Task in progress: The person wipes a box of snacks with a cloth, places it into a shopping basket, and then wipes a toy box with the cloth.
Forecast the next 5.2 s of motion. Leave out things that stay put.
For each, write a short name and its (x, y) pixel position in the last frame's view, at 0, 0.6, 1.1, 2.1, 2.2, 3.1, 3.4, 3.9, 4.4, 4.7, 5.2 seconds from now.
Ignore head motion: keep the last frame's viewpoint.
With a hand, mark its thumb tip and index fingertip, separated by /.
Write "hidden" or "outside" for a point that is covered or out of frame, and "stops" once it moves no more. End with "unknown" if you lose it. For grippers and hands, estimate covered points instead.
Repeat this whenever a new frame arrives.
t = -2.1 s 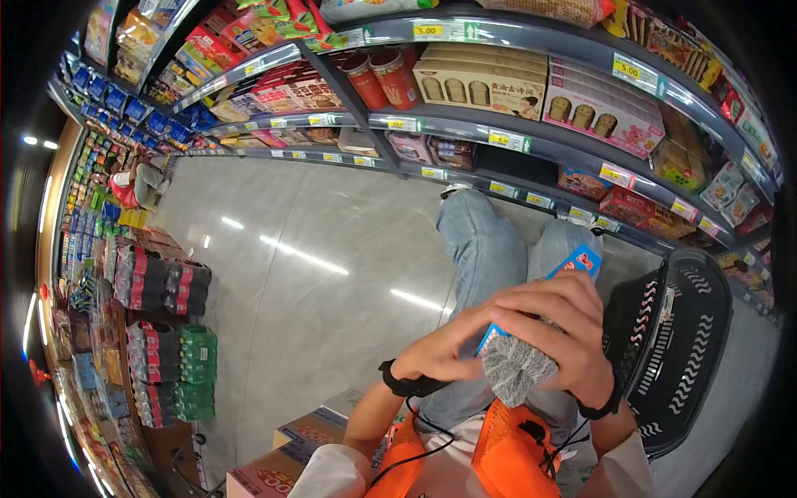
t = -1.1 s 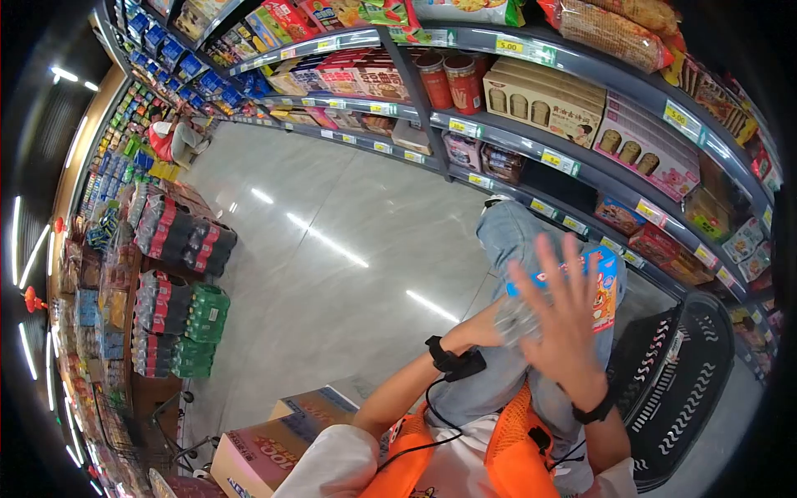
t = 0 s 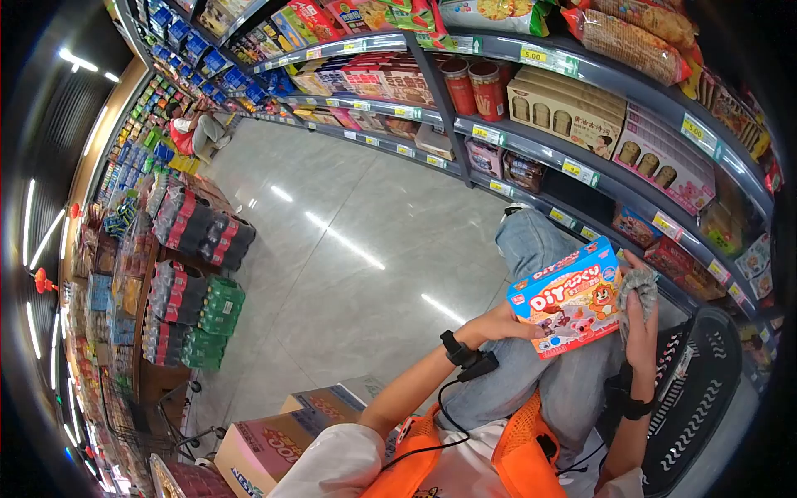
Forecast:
blue DIY candy box: (569, 299) (583, 349) (583, 299) (596, 293) (592, 293) (586, 290) (582, 291) (570, 284) (549, 280) (538, 275) (545, 274)
gray cloth: (638, 296) (635, 332) (597, 305) (560, 298) (552, 297) (570, 304) (610, 287) (563, 312) (554, 311) (540, 308) (545, 296)
left hand: (542, 338)/(557, 291) (553, 370)/(587, 340) (558, 354)/(582, 309) (550, 341)/(558, 261) (547, 337)/(548, 260) (550, 343)/(561, 268) (551, 345)/(566, 266) (538, 340)/(547, 262) (526, 340)/(524, 258) (518, 335)/(506, 252) (523, 334)/(522, 257)
right hand: (627, 292)/(628, 257) (635, 345)/(626, 292) (589, 328)/(616, 275) (561, 312)/(580, 263) (538, 325)/(553, 276) (566, 322)/(575, 278) (604, 307)/(616, 267) (559, 338)/(566, 295) (547, 337)/(553, 293) (527, 334)/(531, 291) (541, 323)/(550, 277)

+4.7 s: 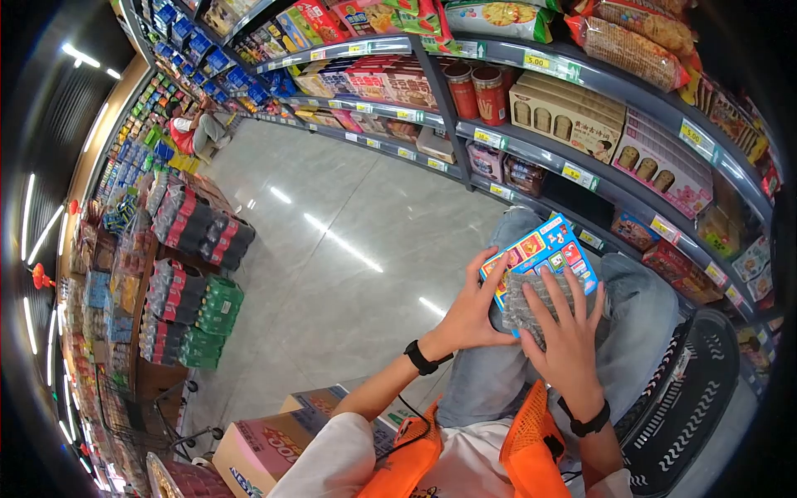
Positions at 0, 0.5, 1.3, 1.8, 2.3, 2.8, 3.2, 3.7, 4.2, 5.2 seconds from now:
gray cloth: (542, 308) (546, 296) (543, 301) (555, 297) (544, 314) (541, 318) (535, 320) (529, 322) (528, 321) (529, 309)
left hand: (520, 334)/(508, 252) (524, 333)/(523, 258) (523, 334)/(527, 266) (526, 336)/(532, 273) (528, 338)/(532, 275) (527, 338)/(532, 275) (526, 340)/(531, 278) (528, 340)/(529, 277) (527, 339)/(529, 277) (526, 332)/(521, 265)
right hand: (529, 333)/(532, 290) (542, 322)/(552, 277) (533, 331)/(546, 285) (548, 318)/(565, 273) (537, 336)/(554, 291) (535, 339)/(550, 294) (531, 345)/(546, 300) (520, 350)/(540, 305) (521, 352)/(539, 305) (528, 336)/(542, 284)

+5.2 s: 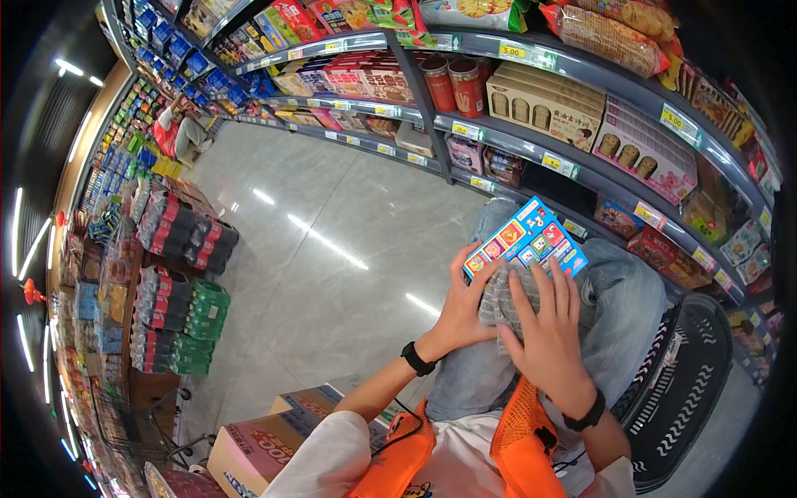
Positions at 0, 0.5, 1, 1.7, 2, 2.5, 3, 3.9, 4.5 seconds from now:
blue DIY candy box: (526, 258) (541, 237) (584, 182) (586, 199) (575, 197) (590, 179) (583, 176) (569, 227) (565, 198)
gray cloth: (511, 299) (499, 254) (587, 157) (619, 186) (607, 193) (632, 181) (630, 184) (601, 211) (600, 190)
left hand: (510, 323)/(500, 255) (522, 300)/(489, 223) (570, 246)/(565, 124) (578, 248)/(581, 196) (565, 240)/(571, 191) (426, 117)/(430, 121) (558, 198)/(551, 196) (563, 196)/(566, 171) (557, 213)/(548, 183)
right hand: (510, 326)/(523, 273) (493, 295)/(514, 243) (579, 180)/(605, 125) (613, 157)/(617, 155) (595, 171)/(604, 166) (623, 161)/(624, 151) (624, 160)/(621, 142) (601, 184)/(605, 166) (601, 185)/(604, 156)

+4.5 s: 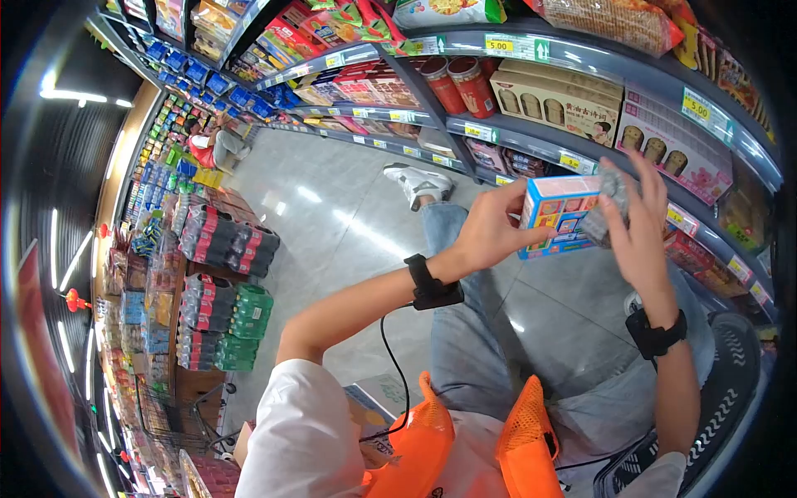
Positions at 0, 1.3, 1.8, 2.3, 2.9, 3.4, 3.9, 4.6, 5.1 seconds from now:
blue DIY candy box: (564, 217) (541, 185) (528, 221) (534, 170) (557, 206) (596, 219) (604, 211) (610, 235) (605, 247)
gray cloth: (606, 205) (603, 207) (564, 221) (596, 223) (610, 235) (661, 226) (656, 224) (657, 219) (657, 215)
left hand: (553, 236)/(546, 199) (526, 171)/(517, 148) (536, 235)/(544, 188) (516, 160)/(505, 99) (559, 243)/(578, 152) (564, 296)/(581, 168) (578, 293)/(590, 167) (578, 312)/(593, 189) (572, 320)/(597, 211)
right hand: (607, 200)/(611, 164) (595, 213)/(609, 166) (560, 244)/(568, 174) (586, 212)/(601, 184) (627, 187)/(609, 182) (666, 190)/(621, 170) (658, 196)/(629, 174) (657, 207)/(610, 195) (670, 200)/(635, 186)

